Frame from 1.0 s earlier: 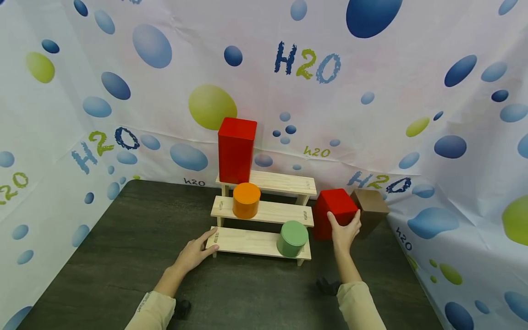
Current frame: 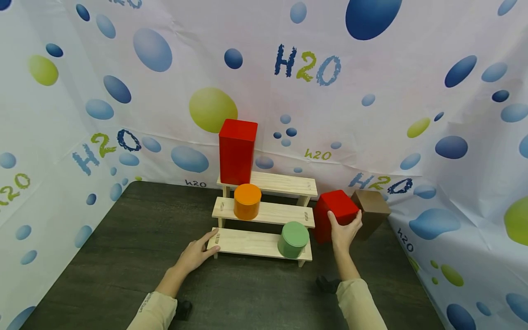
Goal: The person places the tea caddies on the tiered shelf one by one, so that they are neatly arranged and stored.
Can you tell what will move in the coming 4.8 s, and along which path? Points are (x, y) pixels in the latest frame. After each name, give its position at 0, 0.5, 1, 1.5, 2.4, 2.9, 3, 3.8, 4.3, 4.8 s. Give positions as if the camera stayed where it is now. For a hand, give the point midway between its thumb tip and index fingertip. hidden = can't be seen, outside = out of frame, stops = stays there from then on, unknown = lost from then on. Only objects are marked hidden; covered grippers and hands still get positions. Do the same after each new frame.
red rectangular tea caddy: (335, 214) (335, 216) (340, 215) (344, 213) (352, 198) (347, 187) (343, 185) (315, 177) (305, 173) (297, 168)
right hand: (346, 211) (348, 212) (355, 211) (361, 208) (374, 190) (369, 180) (366, 178) (335, 165) (325, 159) (315, 153)

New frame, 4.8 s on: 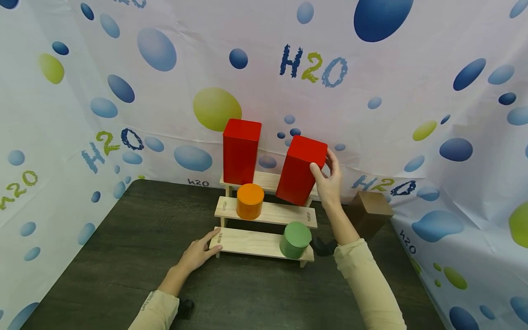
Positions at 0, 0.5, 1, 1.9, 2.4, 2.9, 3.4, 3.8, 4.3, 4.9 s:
red rectangular tea caddy: (301, 171) (299, 169) (297, 167) (288, 162) (284, 160) (281, 159) stops
right hand: (320, 155) (317, 154) (311, 153) (301, 148) (296, 146) (294, 146) (292, 146) (292, 146) (300, 149) (324, 161)

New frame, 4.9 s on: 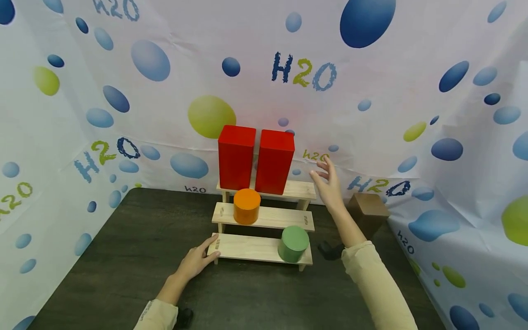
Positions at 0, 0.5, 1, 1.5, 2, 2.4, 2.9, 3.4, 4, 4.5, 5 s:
right hand: (318, 163) (337, 180) (354, 198) (368, 211) (374, 218) (376, 217) (376, 217) (376, 214) stops

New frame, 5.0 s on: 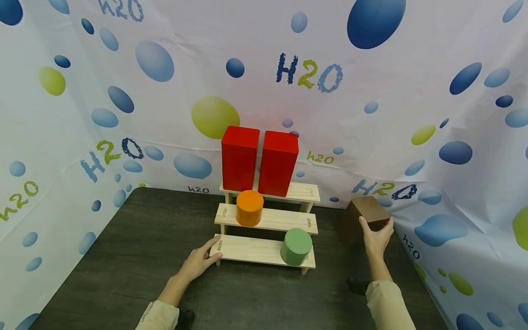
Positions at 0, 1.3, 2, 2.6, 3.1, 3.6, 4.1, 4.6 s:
gold rectangular tea caddy: (363, 220) (359, 213) (358, 192) (357, 183) (342, 179) (324, 180) (318, 181) (313, 179)
right hand: (377, 216) (380, 203) (380, 184) (381, 177) (367, 170) (347, 168) (339, 166) (332, 162)

